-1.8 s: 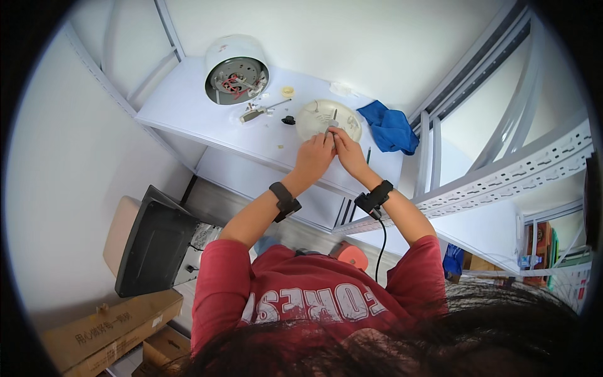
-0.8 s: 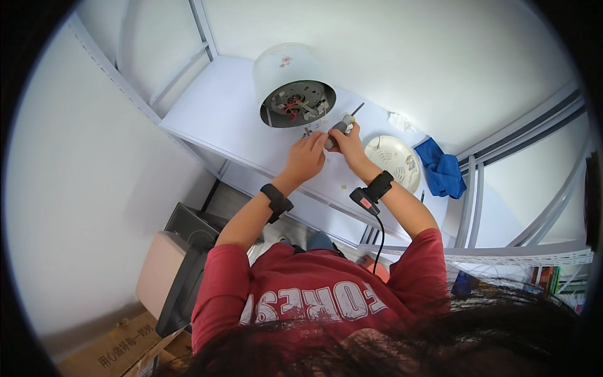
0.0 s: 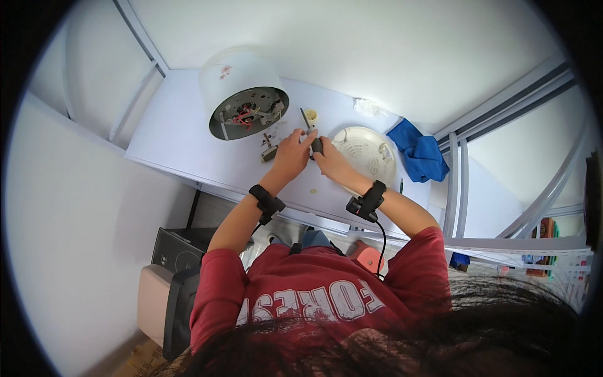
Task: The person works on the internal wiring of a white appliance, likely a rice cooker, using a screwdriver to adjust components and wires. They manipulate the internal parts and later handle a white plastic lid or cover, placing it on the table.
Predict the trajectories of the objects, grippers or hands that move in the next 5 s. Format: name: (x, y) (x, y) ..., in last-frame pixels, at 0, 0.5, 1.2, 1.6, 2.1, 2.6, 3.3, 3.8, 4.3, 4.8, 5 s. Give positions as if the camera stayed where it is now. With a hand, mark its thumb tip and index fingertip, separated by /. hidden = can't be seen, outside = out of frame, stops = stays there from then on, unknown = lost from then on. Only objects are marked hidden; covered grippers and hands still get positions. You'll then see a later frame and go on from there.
grey electric screwdriver: (315, 141) (299, 151) (368, 135) (401, 159) (395, 147) (399, 160) (405, 157) stops
round white plastic cover: (363, 157) (363, 157) (363, 157) (364, 162) (348, 170) (350, 173) (350, 173) (344, 178) stops
small black power socket: (320, 157) (320, 157) (323, 160) (347, 163) (348, 161) (363, 145) (372, 139) (368, 144) (361, 146) (368, 148) (369, 152)
left hand: (307, 152)/(313, 131) (288, 154)/(292, 140) (316, 161)/(322, 153) (340, 163)/(342, 157) (341, 164)/(347, 155) (359, 147)/(362, 138) (365, 142)/(366, 134) (350, 140)/(353, 137) (345, 140)/(350, 140) (349, 148)/(350, 146) (351, 140)/(352, 138)
right hand: (315, 153)/(319, 143) (297, 165)/(306, 149) (361, 154)/(374, 140) (388, 167)/(401, 162) (382, 160)/(392, 152) (387, 176)/(396, 168) (365, 144)/(368, 136) (365, 150)/(367, 144) (361, 152)/(361, 146) (366, 153)/(368, 145) (366, 154)/(367, 146)

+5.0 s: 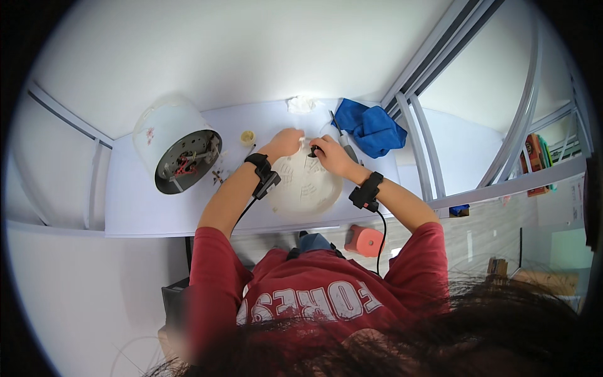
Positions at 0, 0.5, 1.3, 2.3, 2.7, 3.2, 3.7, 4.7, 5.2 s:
round white plastic cover: (305, 180) (309, 174) (316, 172) (317, 170) (317, 170) (317, 170) (316, 169) (308, 174) (309, 174)
small black power socket: (315, 151) (309, 149) (314, 141) (314, 139) (312, 136) (311, 135) (313, 132) (309, 139) (310, 138)
left hand: (297, 142)/(299, 140) (300, 151)/(302, 131) (314, 152)/(306, 130) (310, 146)/(305, 130) (306, 142)/(305, 130) (305, 141)/(304, 128) (308, 140)/(308, 124) (305, 147)/(302, 137) (301, 145)/(302, 135)
right hand: (314, 152)/(313, 144) (311, 147)/(319, 145) (315, 147)/(323, 142) (323, 147)/(318, 131) (323, 141)/(317, 127) (319, 140)/(314, 125) (317, 139)/(318, 127) (312, 147)/(309, 133) (318, 144)/(316, 131)

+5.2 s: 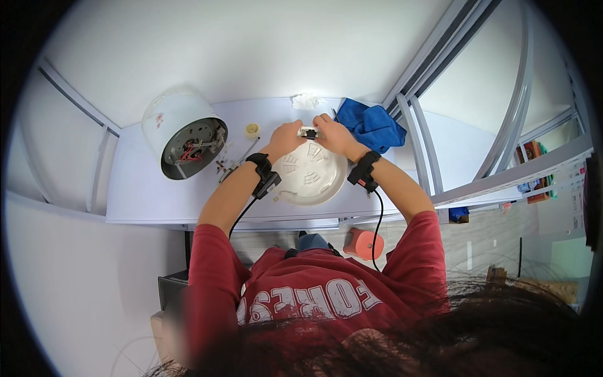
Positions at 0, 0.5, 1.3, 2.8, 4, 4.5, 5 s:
round white plastic cover: (309, 169) (311, 163) (310, 152) (313, 158) (311, 157) stops
left hand: (302, 140)/(303, 131) (293, 133)/(302, 125) (286, 129)/(293, 116) (302, 141)/(293, 124) (308, 135)/(296, 123) (308, 136)/(297, 124) (309, 133)/(300, 120)
right hand: (318, 140)/(317, 127) (314, 138)/(312, 134) (318, 146)/(314, 142) (310, 128)/(309, 130) (310, 125)/(314, 120) (305, 132)/(308, 116) (308, 132)/(307, 117)

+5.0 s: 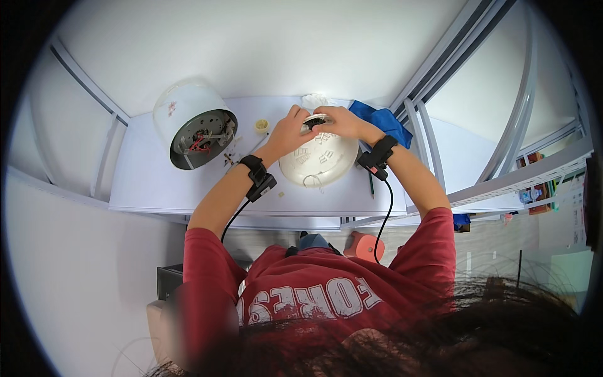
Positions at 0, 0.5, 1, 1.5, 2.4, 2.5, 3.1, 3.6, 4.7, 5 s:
small black power socket: (315, 123) (313, 125) (312, 126) (309, 124) (313, 118) (312, 117) (314, 123) (303, 132) stops
left hand: (316, 132)/(308, 119) (314, 131)/(311, 117) (314, 130)/(311, 115) (310, 128)/(309, 116) (302, 120)/(308, 111) (302, 120)/(307, 111) (308, 128)/(302, 121) (286, 145)/(293, 126) (295, 183)/(293, 183) (285, 160)/(284, 152)
right hand: (315, 130)/(315, 116) (315, 130)/(314, 118) (316, 123)/(314, 118) (313, 123)/(317, 120) (312, 123)/(320, 113) (314, 125)/(319, 113) (324, 127)/(320, 118) (319, 132)/(317, 125) (309, 188)/(309, 186) (301, 157)/(300, 155)

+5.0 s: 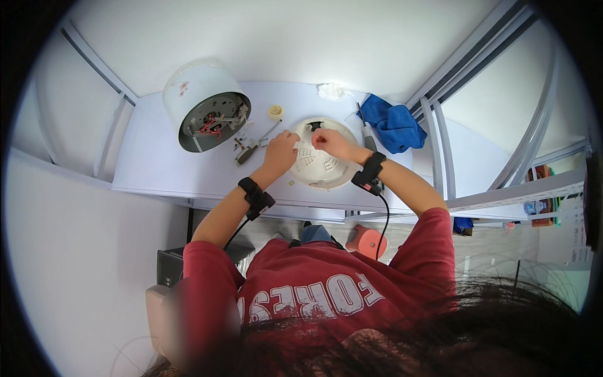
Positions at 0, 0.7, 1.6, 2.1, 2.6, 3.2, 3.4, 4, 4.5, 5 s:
round white plastic cover: (322, 153) (325, 156) (325, 153) (325, 143) (333, 137) (333, 127) (334, 126) (332, 128) (327, 125) (323, 124)
small black power socket: (316, 125) hidden (320, 118) (325, 108) hidden hidden hidden hidden hidden hidden
left hand: (296, 149)/(295, 141) (294, 139)/(289, 132) (295, 135)/(291, 129) (309, 128)/(304, 115) (322, 132)/(316, 108) (338, 131)/(318, 103) (339, 132)/(319, 105) (339, 135)/(323, 106) (332, 139)/(319, 108) (326, 134)/(316, 105)
right hand: (312, 147)/(312, 145) (310, 139)/(310, 139) (310, 133)/(313, 139) (315, 124)/(317, 125) (331, 122)/(320, 119) (340, 129)/(332, 120) (340, 130)/(332, 120) (331, 120)/(324, 111) (327, 114)/(324, 110) (328, 115)/(325, 114)

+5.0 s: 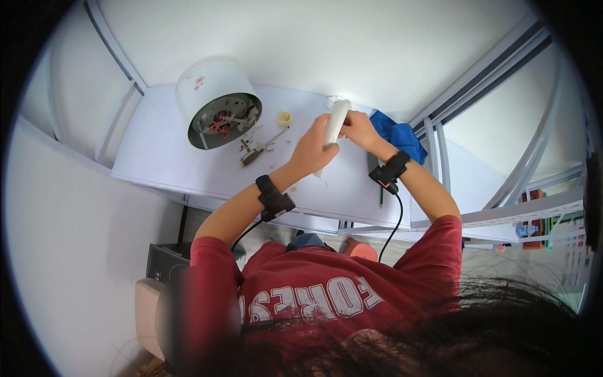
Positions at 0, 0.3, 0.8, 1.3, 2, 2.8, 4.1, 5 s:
grey electric screwdriver: (371, 159) (371, 159) (371, 159) (371, 159) (371, 159) (381, 132) (261, 147) (255, 165)
round white plastic cover: (332, 135) (314, 131) (327, 145) stops
small black power socket: hidden (312, 101) (309, 123) stops
left hand: (334, 144)/(327, 115) (309, 129)/(299, 110) (305, 166)/(294, 158) (305, 168)/(292, 159) (322, 163)/(316, 152) (353, 146)/(351, 143) (270, 168)/(267, 163) (227, 161)/(225, 158)
right hand: (336, 126)/(334, 125) (344, 133)/(345, 134) (348, 161)/(349, 158) (343, 163)/(345, 158) (360, 151)/(359, 146) (353, 155)/(365, 144) (271, 161)/(272, 145) (268, 174)/(268, 159)

